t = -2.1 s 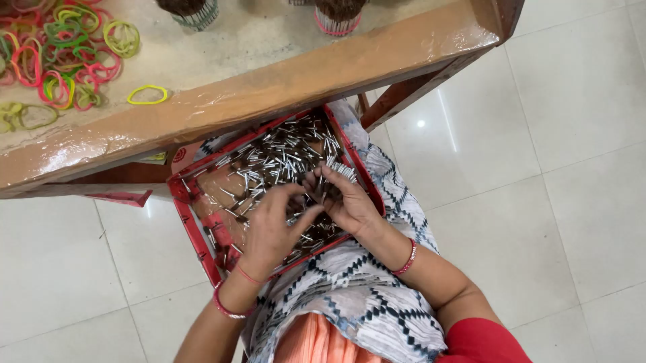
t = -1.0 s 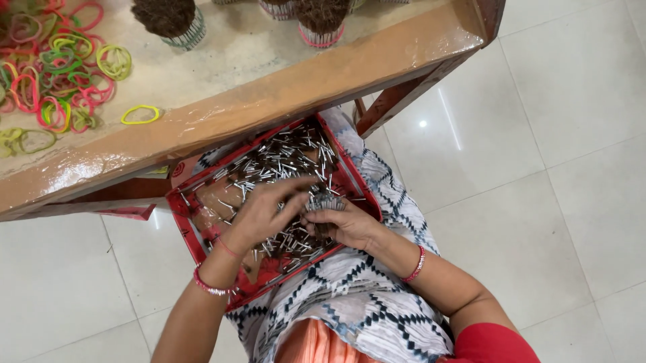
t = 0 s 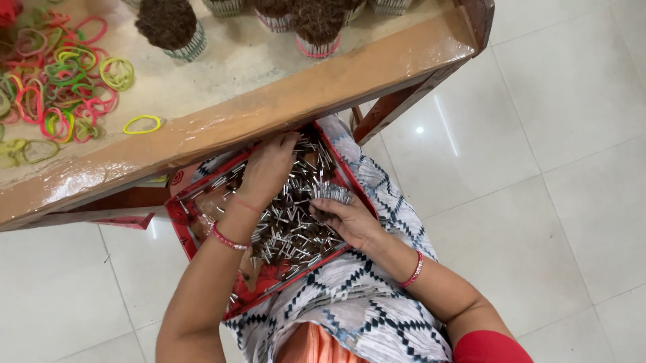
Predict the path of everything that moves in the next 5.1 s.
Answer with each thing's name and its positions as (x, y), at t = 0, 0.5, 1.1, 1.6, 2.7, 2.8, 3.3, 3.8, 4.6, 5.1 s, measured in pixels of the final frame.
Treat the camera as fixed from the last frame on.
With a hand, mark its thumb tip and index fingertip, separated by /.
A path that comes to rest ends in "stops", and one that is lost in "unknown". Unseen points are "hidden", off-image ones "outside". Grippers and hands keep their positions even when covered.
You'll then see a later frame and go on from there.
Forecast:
left hand: (291, 155)/(295, 137) (297, 170)/(299, 154) (291, 205)/(293, 191) (290, 206)/(295, 195) (264, 160)/(270, 142) (265, 158)/(272, 143) (303, 233)/(313, 218) (280, 159)/(282, 140) (299, 232)/(312, 216) (275, 218)/(288, 194)
right hand: (321, 201)/(319, 192) (322, 194)/(315, 193) (316, 193)/(314, 182) (311, 205)/(305, 193) (318, 199)/(316, 194) (317, 200)/(316, 192) (316, 202)/(310, 199) (316, 206)/(315, 195) (314, 198)/(313, 187) (304, 208)/(305, 193)

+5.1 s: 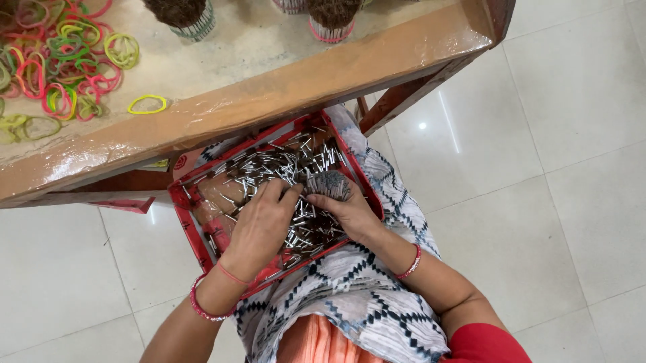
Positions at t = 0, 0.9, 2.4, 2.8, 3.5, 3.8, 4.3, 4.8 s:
bundle of small metal-stemmed brushes: (327, 189) (326, 181) (320, 194) (317, 196) (327, 207) (329, 202) (343, 197) (332, 183)
left hand: (283, 207)/(297, 183) (313, 215)/(304, 195) (297, 200)/(299, 183) (286, 196)/(286, 179) (324, 235)/(334, 190) (326, 194)/(331, 172) (318, 159)/(320, 150) (315, 199)/(306, 181)
right hand: (312, 199)/(313, 184) (315, 182)/(311, 176) (305, 210)/(301, 193) (306, 206)/(299, 192) (312, 220)/(302, 203) (317, 217)/(312, 208) (330, 205)/(329, 193) (320, 182)/(319, 170)

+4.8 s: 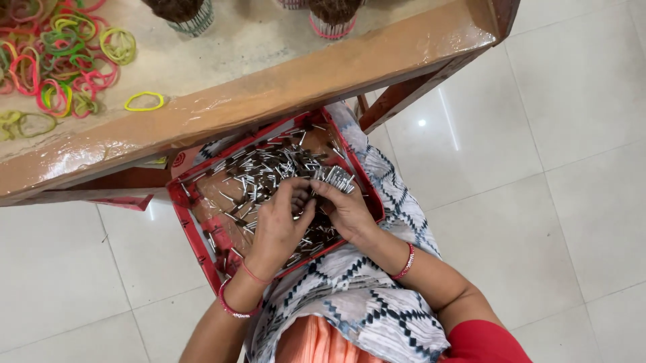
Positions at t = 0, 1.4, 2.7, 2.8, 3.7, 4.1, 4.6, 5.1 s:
bundle of small metal-stemmed brushes: (331, 186) (322, 200) (325, 191) (323, 190) (318, 202) (324, 214) (345, 189) (333, 192)
left hand: (314, 202)/(305, 184) (316, 228)/(311, 182) (300, 211)/(296, 197) (301, 211)/(298, 198) (316, 225)/(301, 197) (330, 231)/(335, 196) (304, 138)/(305, 124) (323, 209)/(316, 176)
right hand: (319, 185)/(319, 172) (311, 210)/(307, 191) (325, 189)/(313, 177) (316, 194)/(309, 176) (307, 214)/(305, 199) (315, 223)/(306, 215) (334, 190)/(334, 180) (327, 201)/(322, 185)

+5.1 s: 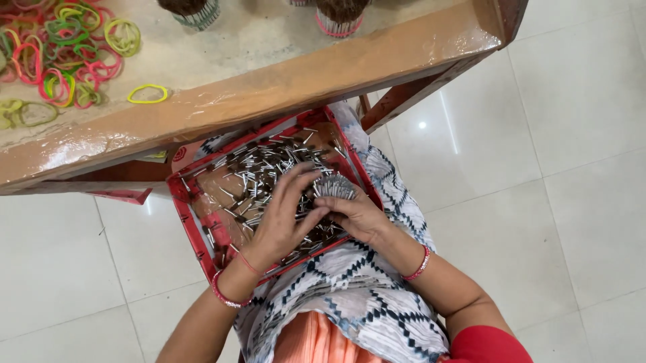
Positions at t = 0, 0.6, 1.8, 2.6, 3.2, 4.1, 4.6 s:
bundle of small metal-stemmed brushes: (333, 192) (337, 191) (325, 189) (314, 209) (315, 205) (312, 197) (322, 189)
left hand: (324, 207)/(317, 175) (277, 151)/(282, 144) (310, 214)/(304, 196) (249, 163)/(254, 140) (246, 173)/(252, 161) (284, 207)/(282, 190) (302, 220)/(296, 191)
right hand: (327, 200)/(322, 184) (325, 199)/(324, 187) (317, 197)/(312, 186) (304, 222)/(299, 210) (306, 214)/(302, 202) (300, 211)/(298, 192) (315, 193)/(310, 188)

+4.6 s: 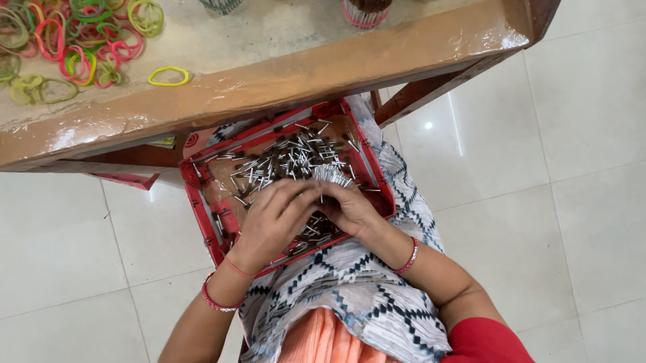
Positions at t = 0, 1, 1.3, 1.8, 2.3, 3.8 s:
bundle of small metal-stemmed brushes: (330, 183) (323, 190) (332, 201) (326, 197) (326, 196) (328, 191)
left hand: (313, 211)/(310, 182) (299, 193)/(295, 186) (321, 231)/(331, 187) (237, 169)/(241, 154) (244, 164)/(247, 155) (273, 155)/(267, 142)
right hand: (324, 186)/(318, 181) (312, 202)/(306, 188) (315, 208)/(308, 190) (315, 208)/(312, 194) (315, 206)/(312, 197) (315, 200)/(316, 182)

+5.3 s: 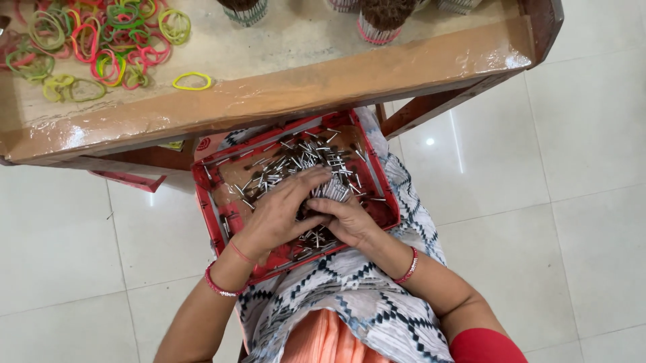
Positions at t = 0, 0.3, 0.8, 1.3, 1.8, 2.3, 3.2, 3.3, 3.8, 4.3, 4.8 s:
bundle of small metal-stemmed brushes: (328, 193) (329, 202) (324, 215) (328, 196) (321, 196) (313, 194) (356, 188) (353, 187) (328, 204) (337, 185) (337, 185)
left hand: (323, 218)/(327, 175) (324, 230)/(340, 178) (311, 230)/(312, 198) (259, 195)/(258, 185) (261, 190)/(256, 182) (292, 210)/(286, 198) (284, 181)/(278, 170) (295, 179)/(280, 169) (300, 215)/(302, 202) (296, 204)/(287, 183) (316, 212)/(311, 195)
right hand: (317, 203)/(317, 183) (314, 213)/(308, 190) (320, 228)/(312, 217) (314, 206)/(315, 194) (310, 208)/(309, 196) (300, 202)/(304, 183) (343, 198)/(342, 189) (343, 195)/(343, 186) (324, 201)/(318, 199) (326, 194)/(326, 183) (324, 194)/(322, 181)

